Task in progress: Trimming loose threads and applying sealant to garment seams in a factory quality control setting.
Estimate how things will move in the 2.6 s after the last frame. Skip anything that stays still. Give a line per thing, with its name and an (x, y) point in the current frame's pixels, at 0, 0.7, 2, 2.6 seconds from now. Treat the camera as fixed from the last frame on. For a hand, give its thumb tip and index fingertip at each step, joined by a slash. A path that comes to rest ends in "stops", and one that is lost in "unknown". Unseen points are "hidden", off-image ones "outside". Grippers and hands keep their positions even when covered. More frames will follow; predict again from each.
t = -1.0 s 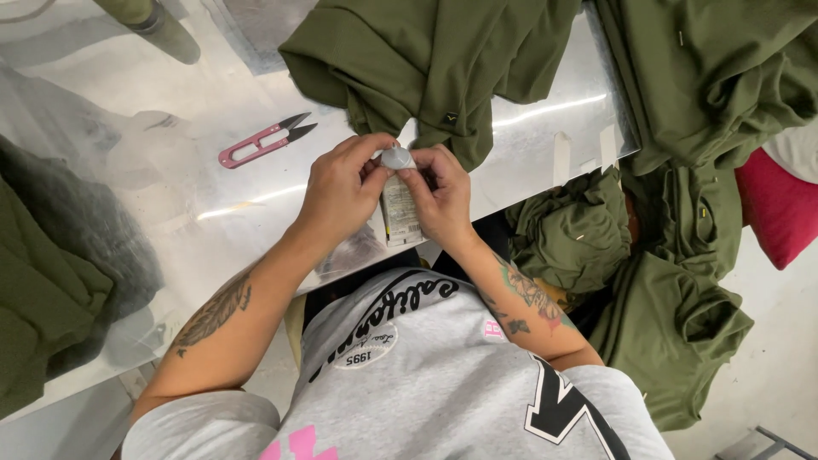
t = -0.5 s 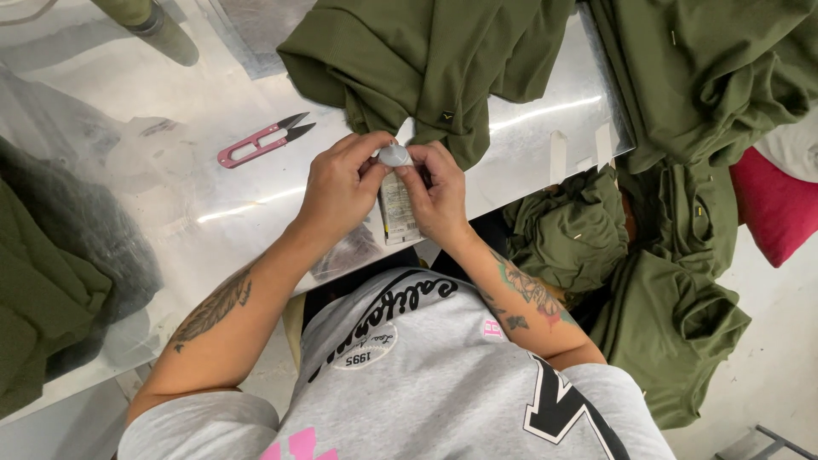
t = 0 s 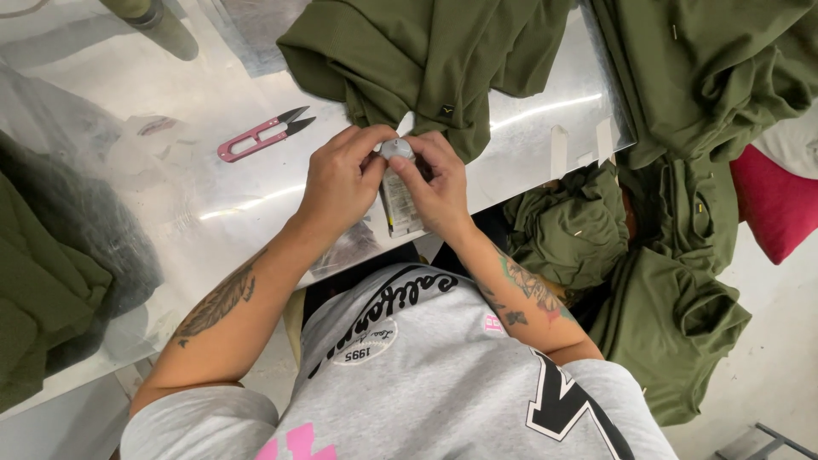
left hand: (382, 152)/(394, 134) (393, 161)/(399, 134) (385, 159)/(391, 139) (397, 161)/(399, 130)
right hand: (393, 159)/(394, 146) (397, 153)/(395, 146) (393, 157)/(394, 146) (406, 146)/(398, 136)

